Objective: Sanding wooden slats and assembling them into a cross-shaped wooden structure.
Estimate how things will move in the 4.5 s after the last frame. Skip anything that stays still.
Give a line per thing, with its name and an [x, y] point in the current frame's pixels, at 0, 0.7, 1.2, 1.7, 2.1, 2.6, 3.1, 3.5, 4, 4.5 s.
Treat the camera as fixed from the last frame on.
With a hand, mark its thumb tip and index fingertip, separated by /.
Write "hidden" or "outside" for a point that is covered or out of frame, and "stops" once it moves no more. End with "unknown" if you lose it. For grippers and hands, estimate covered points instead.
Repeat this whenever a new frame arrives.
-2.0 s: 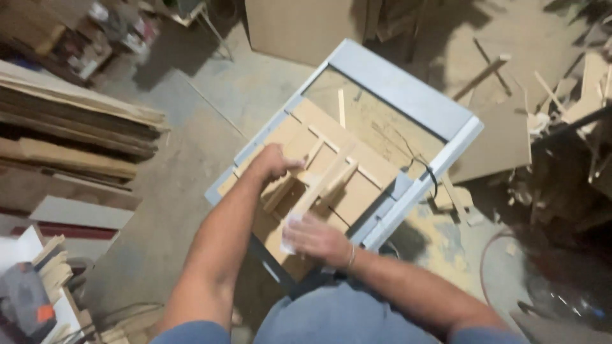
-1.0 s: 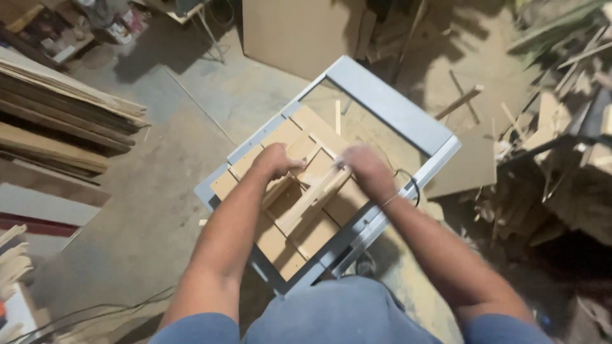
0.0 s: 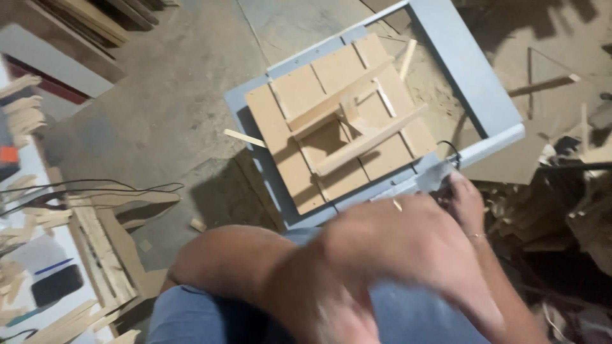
wooden slat structure: [352, 124] [353, 126] [345, 119] [339, 116] [338, 113] [341, 120] stops
piece of sandpaper: [435, 176] [389, 147] [361, 134] [356, 115] [357, 125] [341, 166] [339, 164] [387, 124] [391, 113] [344, 160]
left hand: [408, 301]/[425, 217] [358, 116]/[351, 109] [351, 105]/[340, 103] [345, 103]/[342, 105] [337, 99]/[335, 98] [341, 106]/[336, 108] [336, 102]/[337, 102] [336, 103]/[338, 104] [335, 98]/[334, 98] [337, 101]/[333, 100]
right hand: [449, 175]/[447, 175] [391, 158]/[383, 147] [356, 149]/[348, 140] [354, 136]/[348, 135] [356, 145]/[345, 136] [342, 186]/[331, 180] [343, 183]/[327, 176] [381, 136]/[376, 125] [337, 188]/[325, 178] [350, 181]/[341, 166]

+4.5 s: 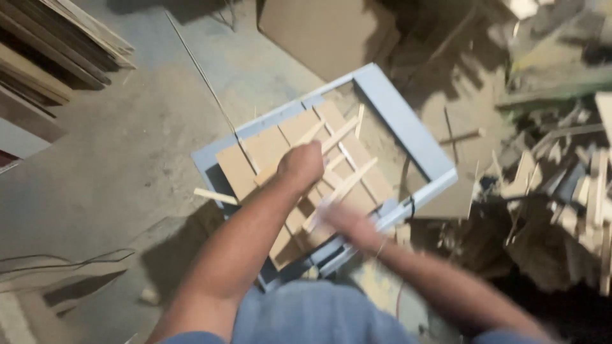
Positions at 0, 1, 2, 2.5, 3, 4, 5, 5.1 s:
wooden slat structure: [319, 174] [328, 174] [323, 180] [328, 177] [309, 167] [323, 191] [326, 186] [325, 187]
piece of sandpaper: [323, 210] [317, 221] [376, 168] [309, 223] [380, 253] [361, 161] [315, 199] [306, 209]
left hand: [320, 158]/[315, 157] [321, 163]/[319, 159] [328, 167]/[329, 170] [330, 160]/[323, 159] [295, 132]/[284, 140] [330, 159]/[303, 142] [329, 166]/[302, 167] [328, 165]/[302, 167]
right hand: [331, 230]/[321, 216] [316, 242]/[306, 232] [371, 178]/[367, 169] [309, 242]/[299, 237] [388, 247]/[381, 241] [359, 175]/[352, 162] [320, 205]/[317, 191] [302, 235]/[296, 216]

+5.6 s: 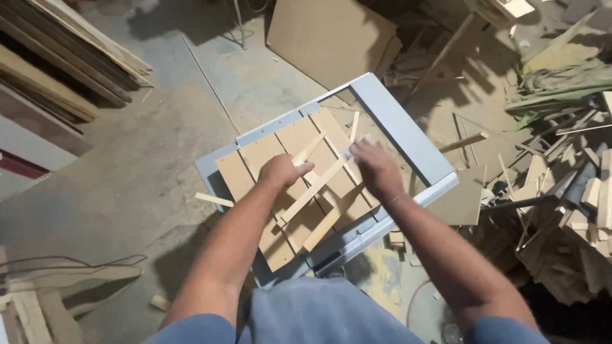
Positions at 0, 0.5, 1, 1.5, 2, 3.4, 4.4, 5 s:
wooden slat structure: [314, 189] [311, 186] [311, 185] [310, 189] [310, 183] [310, 177] [303, 180] [304, 181]
piece of sandpaper: [358, 147] [313, 189] [295, 207] [349, 146] [398, 136] [352, 186] [302, 223] [301, 220]
left hand: [316, 167]/[293, 172] [315, 166]/[292, 171] [314, 166]/[292, 171] [314, 168]/[293, 173] [306, 160]/[292, 167] [322, 168]/[307, 167] stops
right hand: [353, 161]/[348, 147] [320, 214]/[310, 200] [295, 220]/[283, 212] [349, 155]/[345, 146] [396, 136]/[395, 133] [351, 201]/[345, 190] [306, 237]/[290, 229] [299, 237]/[289, 226]

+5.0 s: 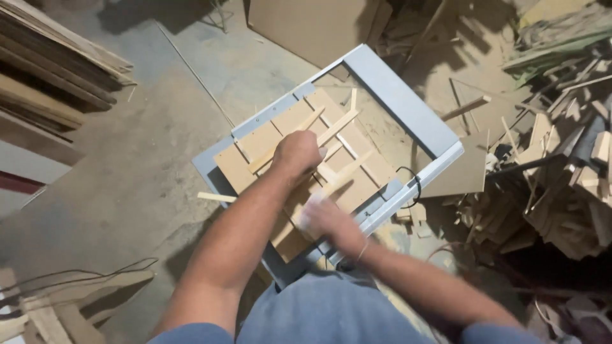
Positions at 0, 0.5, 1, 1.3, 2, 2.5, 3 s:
wooden slat structure: [312, 168] [313, 165] [310, 168] [309, 167] [302, 155] [293, 154] [292, 154]
piece of sandpaper: [312, 207] [346, 172] [330, 159] [328, 159] [338, 146] [340, 134] [300, 170]
left hand: [313, 155]/[311, 154] [321, 158]/[309, 153] [325, 156]/[314, 155] [330, 146]/[312, 150] [308, 138]/[286, 133] stops
right hand: [311, 225]/[300, 215] [331, 195]/[326, 186] [315, 181]/[317, 176] [314, 181]/[311, 175] [336, 158]/[332, 146] [330, 150]/[333, 134] [299, 187]/[296, 178]

